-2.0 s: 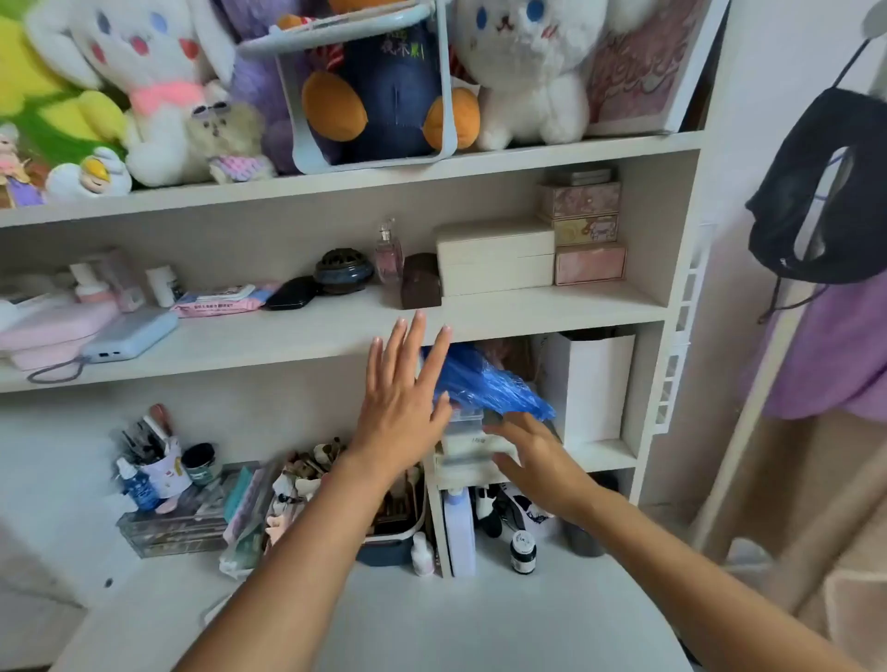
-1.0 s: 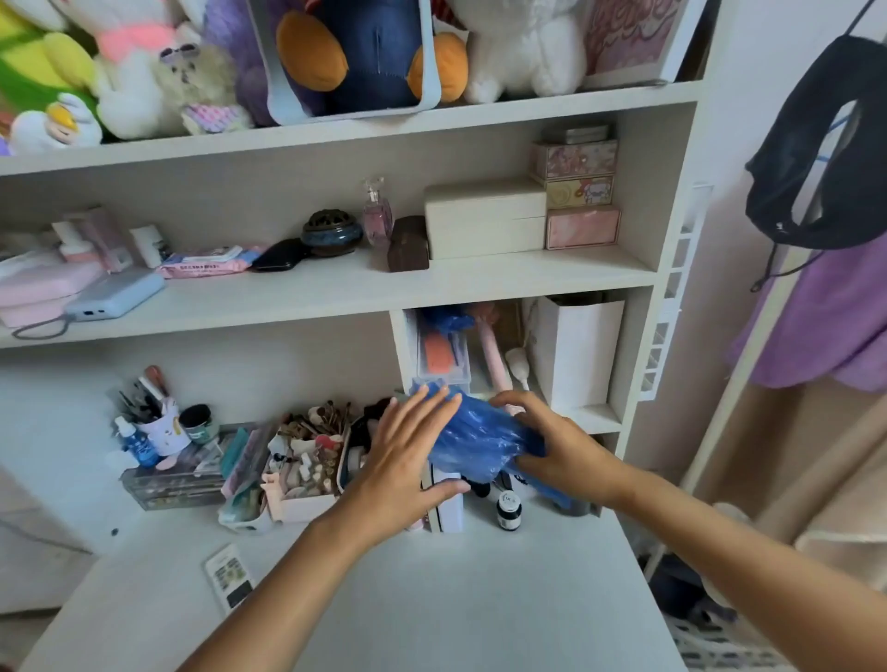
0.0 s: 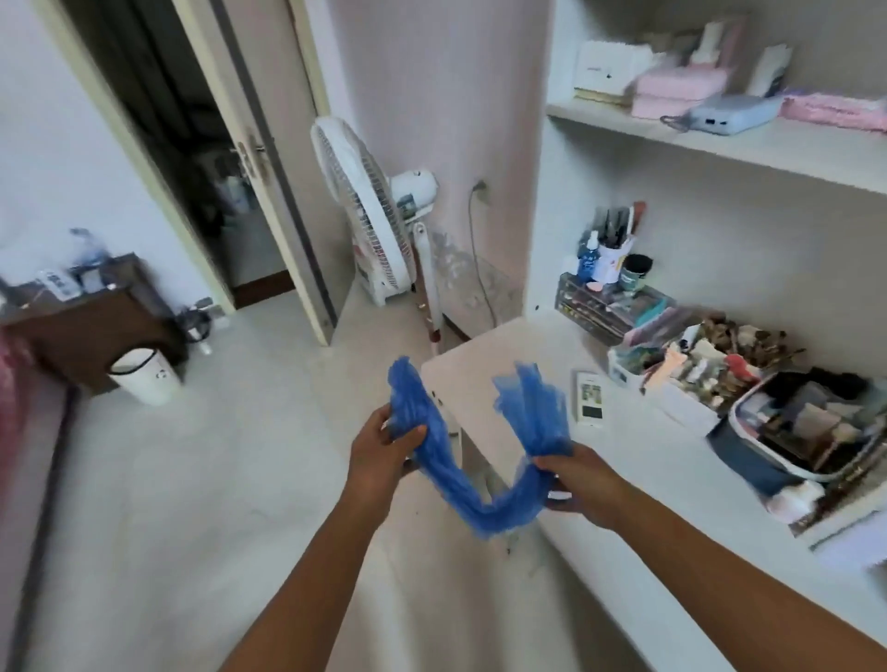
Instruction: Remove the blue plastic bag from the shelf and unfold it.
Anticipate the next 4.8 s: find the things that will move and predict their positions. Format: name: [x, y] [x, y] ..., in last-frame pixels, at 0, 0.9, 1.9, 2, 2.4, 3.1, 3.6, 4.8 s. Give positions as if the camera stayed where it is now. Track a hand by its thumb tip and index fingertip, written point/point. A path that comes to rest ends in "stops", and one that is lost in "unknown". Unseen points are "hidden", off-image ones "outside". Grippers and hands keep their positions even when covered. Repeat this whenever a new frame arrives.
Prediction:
blue plastic bag: [482, 499] [220, 421] [171, 335] [150, 335] [18, 336] outside outside outside
left hand: [427, 429]/[414, 404] [219, 432]/[230, 437] [98, 343]/[102, 346] [95, 346]/[71, 338] outside outside outside outside
right hand: [531, 467]/[526, 456] [254, 314]/[264, 313] [174, 311]/[179, 327] [157, 310]/[173, 331] [16, 346]/[7, 319] outside outside outside

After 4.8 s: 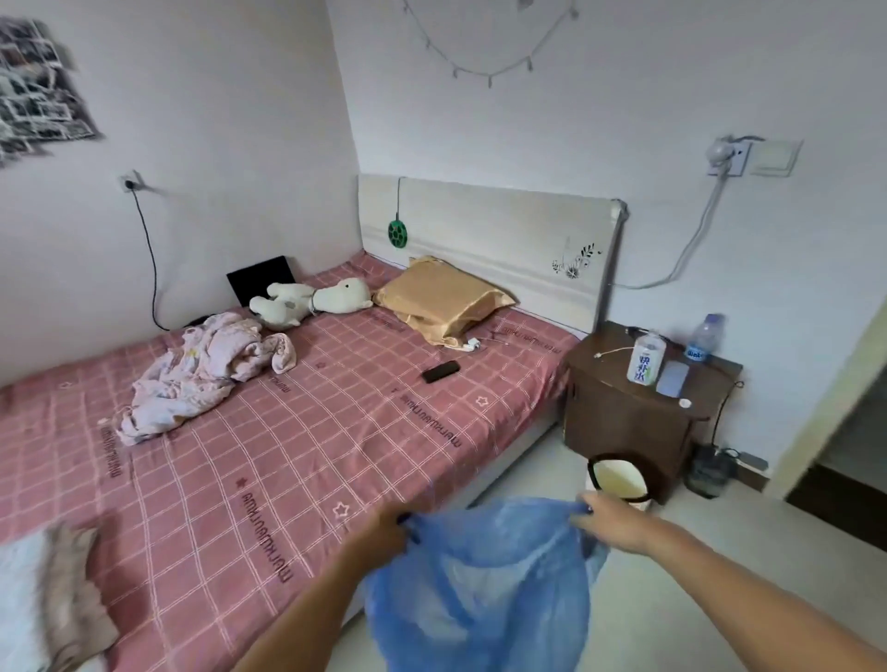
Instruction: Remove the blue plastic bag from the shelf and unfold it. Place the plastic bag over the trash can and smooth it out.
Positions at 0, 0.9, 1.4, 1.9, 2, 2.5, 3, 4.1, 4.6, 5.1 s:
blue plastic bag: [481, 585] [578, 372] [634, 513] [630, 443] [621, 430] [605, 432] [562, 478] [550, 508] [557, 503] [557, 503]
left hand: [399, 527]/[412, 543] [478, 402]/[487, 416] [546, 489]/[528, 488] [546, 465]/[542, 439] [551, 468]/[541, 429] [566, 441]/[557, 423] [542, 506]/[533, 477] [534, 534]/[527, 491] [561, 507]/[549, 495] [614, 501]/[609, 496]
right hand: [570, 522]/[584, 529] [665, 427]/[658, 406] [713, 484]/[727, 500] [705, 458]/[710, 447] [694, 452]/[695, 447] [658, 445]/[656, 440] [581, 496]/[577, 476] [571, 537]/[557, 501] [572, 518]/[567, 511] [613, 505]/[615, 503]

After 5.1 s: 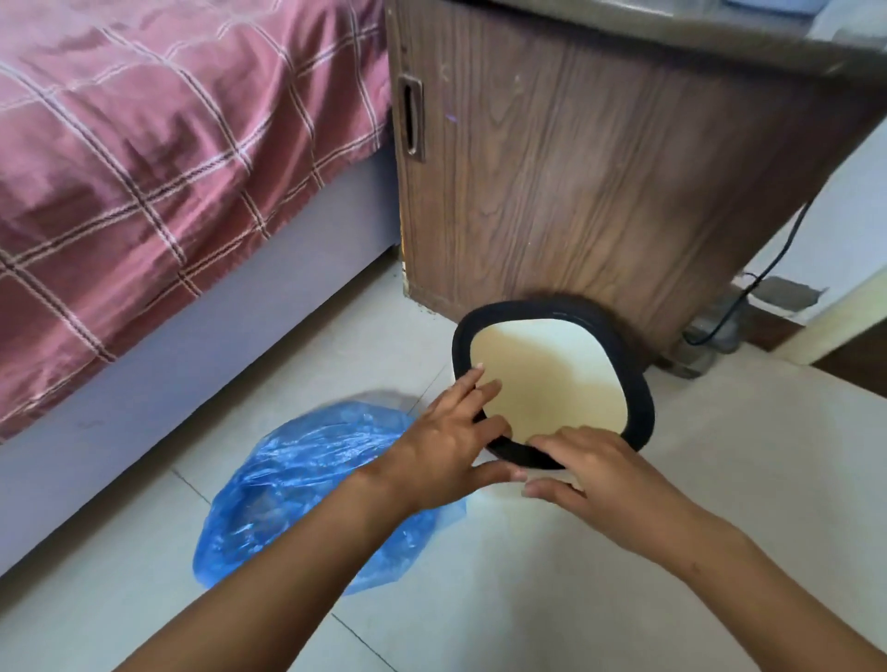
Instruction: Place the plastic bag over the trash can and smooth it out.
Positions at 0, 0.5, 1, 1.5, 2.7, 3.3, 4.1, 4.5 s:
blue plastic bag: [316, 492] [316, 492] [316, 492] [316, 492] [316, 492] [314, 570] [414, 309] [471, 335]
cream trash can: [543, 402] [543, 402] [543, 402] [557, 415] stops
black ring-shaped trash can lid: [552, 382] [562, 430] [589, 400] [712, 546] [633, 556] stops
left hand: [525, 468]/[505, 438] [475, 412]/[465, 367] [508, 372]/[500, 333] [587, 481]/[556, 486] [325, 507]/[341, 491] [290, 493]/[277, 467] [464, 314]/[449, 312] [455, 388]/[458, 363]
right hand: [520, 484]/[523, 461] [642, 433]/[666, 385] [682, 396]/[702, 351] [776, 586]/[776, 567] [417, 499]/[419, 505] [393, 458]/[365, 439] [549, 262]/[546, 256] [584, 330]/[579, 323]

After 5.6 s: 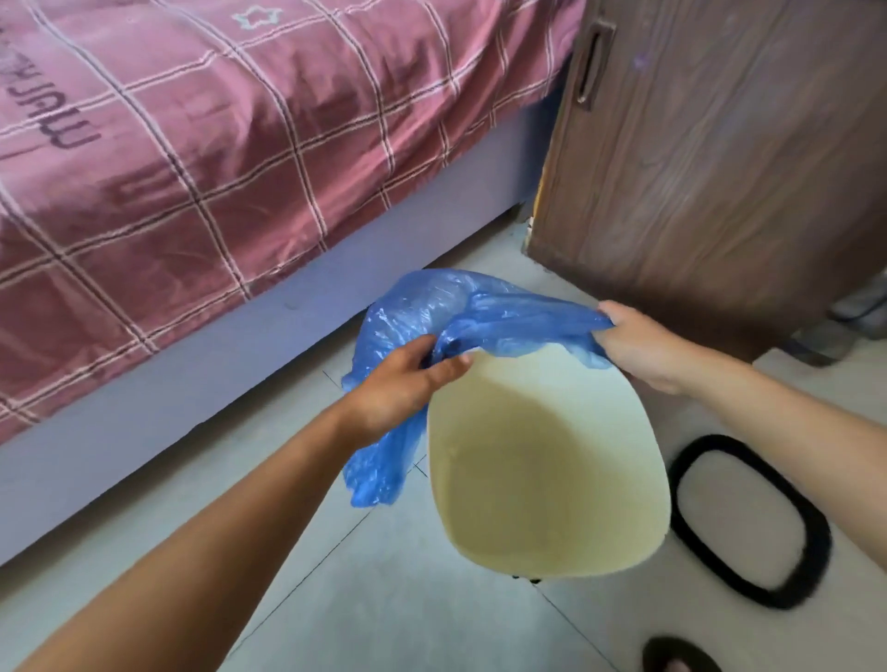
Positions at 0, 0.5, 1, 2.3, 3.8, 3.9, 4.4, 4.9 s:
blue plastic bag: [443, 339] [531, 377] [573, 374] [510, 516] [544, 571] [556, 587] [542, 542] [527, 507]
cream trash can: [541, 457] [544, 538] stops
left hand: [466, 362]/[463, 375] [486, 367]/[486, 368] [465, 374]/[456, 377] [387, 626]/[386, 601] [574, 635]/[574, 535] outside/[536, 525] [493, 583]/[503, 523] [462, 524]/[504, 460]
right hand: [594, 337]/[587, 339] [708, 405]/[689, 377] [695, 421]/[701, 404] outside [688, 578]/[689, 476] [648, 638]/[627, 505] [568, 586]/[535, 539] [590, 547]/[554, 482]

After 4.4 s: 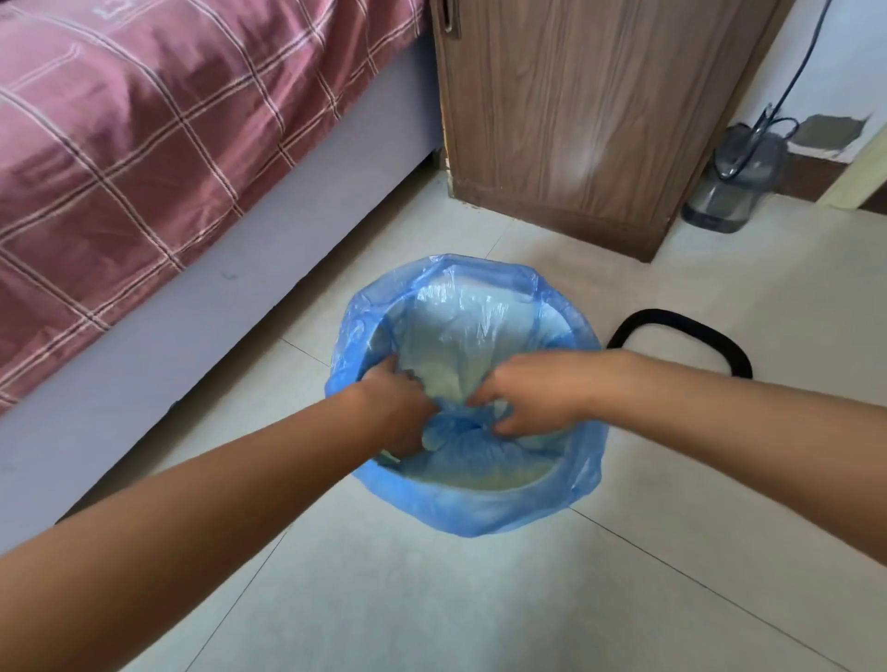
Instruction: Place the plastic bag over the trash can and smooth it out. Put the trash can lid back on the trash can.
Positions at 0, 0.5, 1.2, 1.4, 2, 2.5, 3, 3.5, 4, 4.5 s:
blue plastic bag: [466, 395] [462, 385] [471, 403] [469, 404] [453, 406] [483, 373] [512, 369] stops
black ring-shaped trash can lid: [679, 366] [679, 366] [679, 366] [679, 366] [679, 366] [679, 366] [698, 360] [548, 270] [519, 346] [516, 355]
left hand: [435, 439]/[442, 400] [414, 415]/[442, 357] [435, 307]/[439, 271] [464, 366]/[471, 317] [499, 486]/[480, 442] [582, 429]/[551, 443] [633, 473]/[595, 399] [369, 267]/[396, 272] [438, 332]/[416, 292] [423, 357]/[416, 334]
right hand: [486, 416]/[462, 396] [516, 399]/[483, 360] [521, 317]/[524, 310] [529, 355]/[514, 329] [505, 509]/[492, 447] [659, 440]/[663, 401] [705, 406]/[698, 387] [571, 391]/[564, 362] [493, 423]/[494, 383] [553, 355]/[576, 291]

